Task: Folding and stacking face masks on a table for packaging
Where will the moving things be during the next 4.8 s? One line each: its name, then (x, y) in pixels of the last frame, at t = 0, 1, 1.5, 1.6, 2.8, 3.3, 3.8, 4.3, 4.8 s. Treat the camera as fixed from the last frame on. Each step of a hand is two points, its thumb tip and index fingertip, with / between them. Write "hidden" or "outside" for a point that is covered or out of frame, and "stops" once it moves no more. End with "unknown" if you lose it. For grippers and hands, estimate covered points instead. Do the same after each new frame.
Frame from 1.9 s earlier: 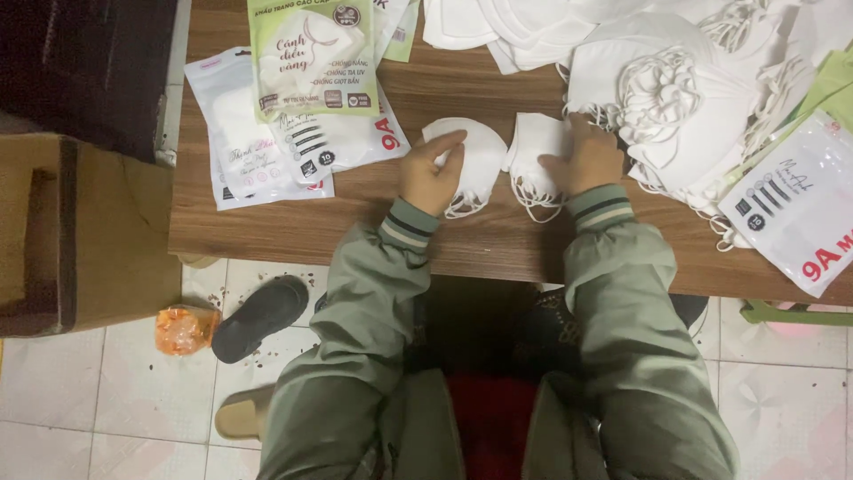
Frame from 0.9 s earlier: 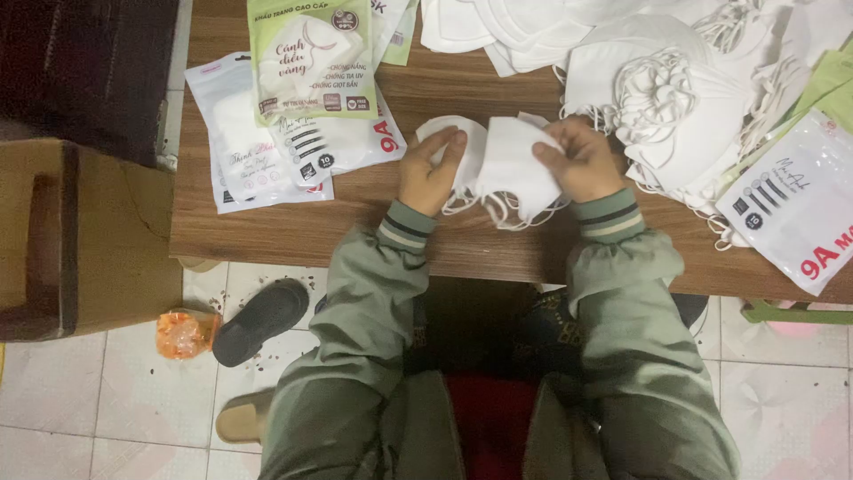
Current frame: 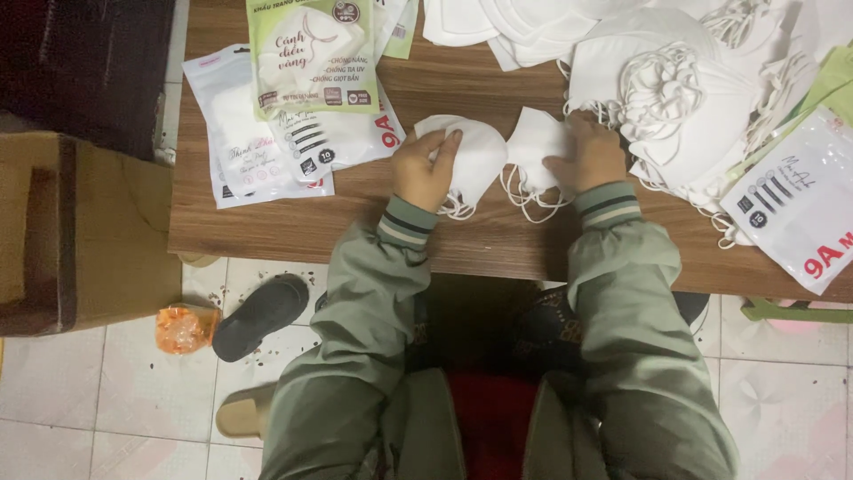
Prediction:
stack of white face masks: (465, 156) (455, 161) (470, 169) (470, 169) (454, 148) (451, 145) (452, 143) (458, 146) (474, 150)
white folded face mask: (540, 149) (513, 161) (492, 174) (490, 174) hidden hidden hidden hidden hidden
small bunch of white face masks: hidden hidden (570, 143) (570, 143) (555, 146) (541, 132) (537, 173) (549, 141) (495, 147)
left hand: (458, 134)/(454, 135) (457, 132)/(458, 138) (473, 141)/(472, 145) (471, 142)/(471, 145) (452, 127)/(450, 124) (447, 125)/(446, 126) (447, 124)/(448, 122) (444, 123)/(448, 129) (457, 123)/(460, 126)
right hand: (548, 162)/(568, 122) (530, 142)/(533, 142) (503, 154)/(508, 151) (500, 154)/(505, 150) (502, 169)/(530, 134) (571, 127)/(587, 87) (578, 146)/(582, 138) (599, 110)/(601, 107) (538, 127)/(542, 124)

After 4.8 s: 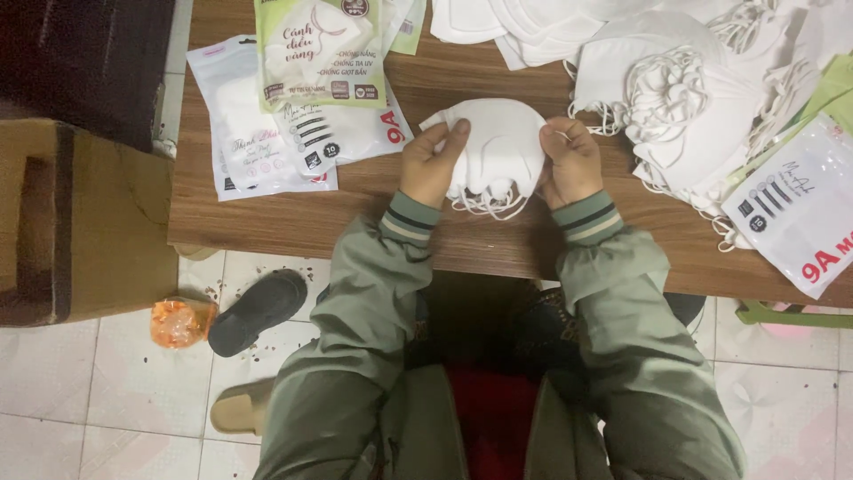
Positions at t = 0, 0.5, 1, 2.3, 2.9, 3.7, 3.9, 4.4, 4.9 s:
stack of white face masks: (480, 149) (463, 141) (457, 145) (484, 177) (496, 162) (503, 164) (507, 165) (512, 182) (500, 154)
left hand: (464, 121)/(467, 125) (450, 121)/(449, 115) (445, 121)/(439, 118) (460, 140)/(442, 114) (460, 120)/(467, 118) (471, 119)/(469, 113) (482, 122)/(474, 118) (537, 193)/(507, 123) (480, 127)/(462, 116)
right hand: (545, 129)/(549, 125) (568, 137)/(579, 123) (562, 146)/(574, 137) (495, 190)/(498, 136) (513, 178)/(518, 156) (509, 163)/(518, 158) (510, 163)/(517, 157) (512, 189)/(519, 155) (533, 139)/(552, 103)

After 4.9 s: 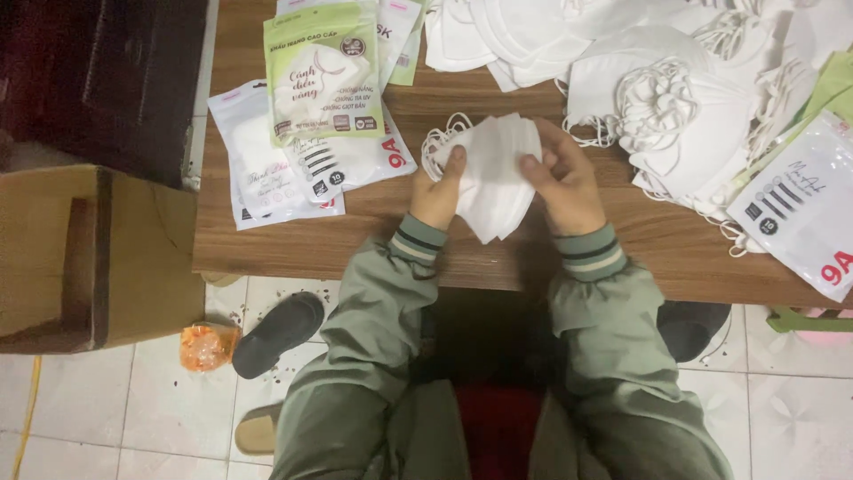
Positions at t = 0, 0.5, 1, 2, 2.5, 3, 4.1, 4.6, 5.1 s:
left hand: (470, 149)/(455, 139) (452, 139)/(462, 132) (449, 139)/(462, 137) (455, 137)/(464, 135) (460, 137)/(467, 134) stops
right hand: (518, 158)/(535, 123) (533, 165)/(530, 135) (524, 166)/(530, 135) (530, 167)/(532, 142) (520, 173)/(528, 143) (522, 170)/(537, 130) (516, 174)/(527, 144) (524, 167)/(521, 146) (523, 166)/(524, 139)

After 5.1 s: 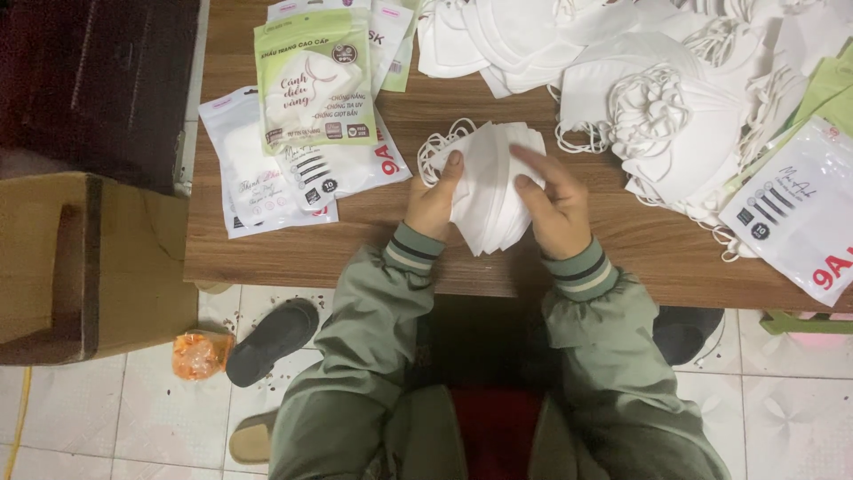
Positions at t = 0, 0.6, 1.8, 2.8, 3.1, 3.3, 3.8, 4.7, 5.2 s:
stack of white face masks: (490, 184) (490, 184) (492, 187) (480, 172) (461, 158) (454, 160) (447, 157) (455, 172) (501, 235)
white 9A mask pouch: (797, 208) (797, 208) (797, 208) (797, 208) (839, 209) (830, 214) (850, 197) (487, 241) (471, 187)
left hand: (459, 146)/(465, 143) (459, 145)/(464, 139) (468, 158)/(463, 145) (475, 190)/(435, 134) (457, 174)/(422, 143) (445, 178)/(436, 150) (435, 178)/(425, 143) (442, 196)/(426, 144) (483, 240)/(476, 165)
right hand: (518, 175)/(518, 147) (510, 181)/(516, 148) (508, 184)/(544, 128) (588, 206)/(611, 180) (736, 245)/(755, 226) (768, 283)/(802, 247) (847, 268)/outside (523, 160)/(512, 152) (512, 236)/(502, 218)

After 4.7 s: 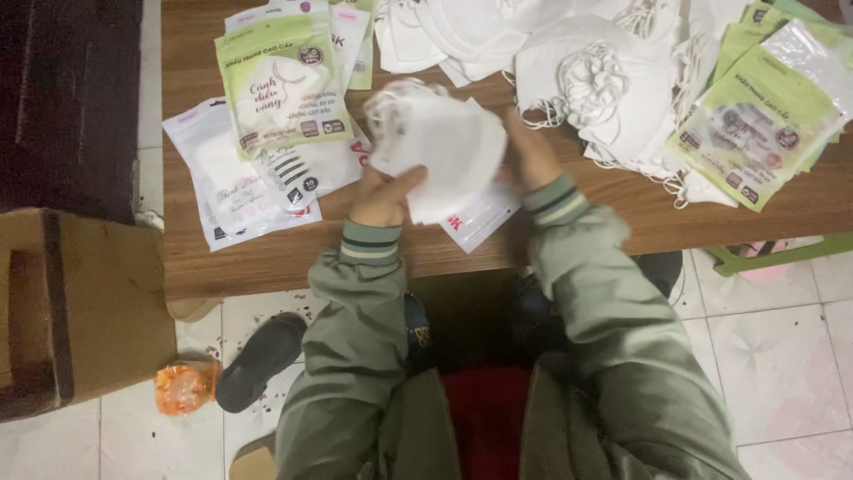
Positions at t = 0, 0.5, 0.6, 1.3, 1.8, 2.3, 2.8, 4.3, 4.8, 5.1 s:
stack of white face masks: (440, 147) (486, 205) (501, 179) (568, 126) (573, 125) (519, 169) (503, 160) (485, 179) (514, 197) (502, 197)
white 9A mask pouch: (477, 207) (455, 159) (455, 159) (465, 166) (453, 164) (443, 171) (432, 162) (474, 170) (501, 191) (486, 197)
left hand: (431, 169)/(409, 124) (471, 210)/(455, 143) (468, 190)/(451, 145) (503, 229)/(489, 186) (482, 198)/(476, 200) (490, 199)/(484, 182) (456, 168)/(457, 155) (506, 211)/(509, 181) (461, 175)/(423, 142) (459, 180)/(447, 172)
right hand: (498, 131)/(485, 128) (496, 205)/(484, 190) (508, 183)/(503, 173) (568, 133)/(580, 104) (571, 132)/(581, 106) (519, 173)/(519, 154) (521, 172)/(528, 162) (496, 192)/(488, 172) (541, 176)/(528, 152) (556, 156)/(533, 136)

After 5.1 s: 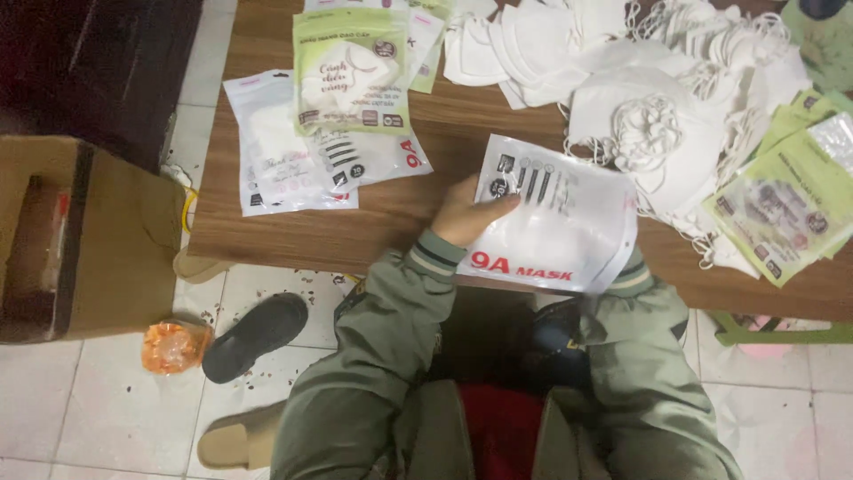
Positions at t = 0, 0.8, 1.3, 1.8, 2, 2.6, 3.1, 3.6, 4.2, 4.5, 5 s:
white 9A mask pouch: (549, 216) (411, 72) (353, 81) (356, 56) (347, 52) (389, 71) (373, 73) (346, 53) stops
loose bundle of white face masks: (523, 54) (523, 54) (523, 54) (523, 54) (523, 54) (523, 54) (523, 54) (523, 54) (517, 48) (527, 81) (643, 125)
left hand: (521, 194)/(507, 184) (449, 171)/(383, 150) (427, 172)/(395, 150) (432, 169)/(410, 148) (437, 172)/(416, 149) (466, 177)/(449, 153) (470, 172)/(463, 154) (472, 176)/(473, 159) (476, 172)/(479, 160) (474, 171)/(477, 162) (481, 177)/(485, 167)
right hand: (622, 192)/(598, 167) (445, 101)/(453, 79) (321, 142)/(329, 75) (315, 111)/(322, 49) (324, 124)/(327, 53) (472, 134)/(481, 85) (426, 103)/(443, 91) (440, 94)/(455, 54) (525, 74)/(512, 37) (562, 88)/(555, 51) (652, 160)/(707, 125)

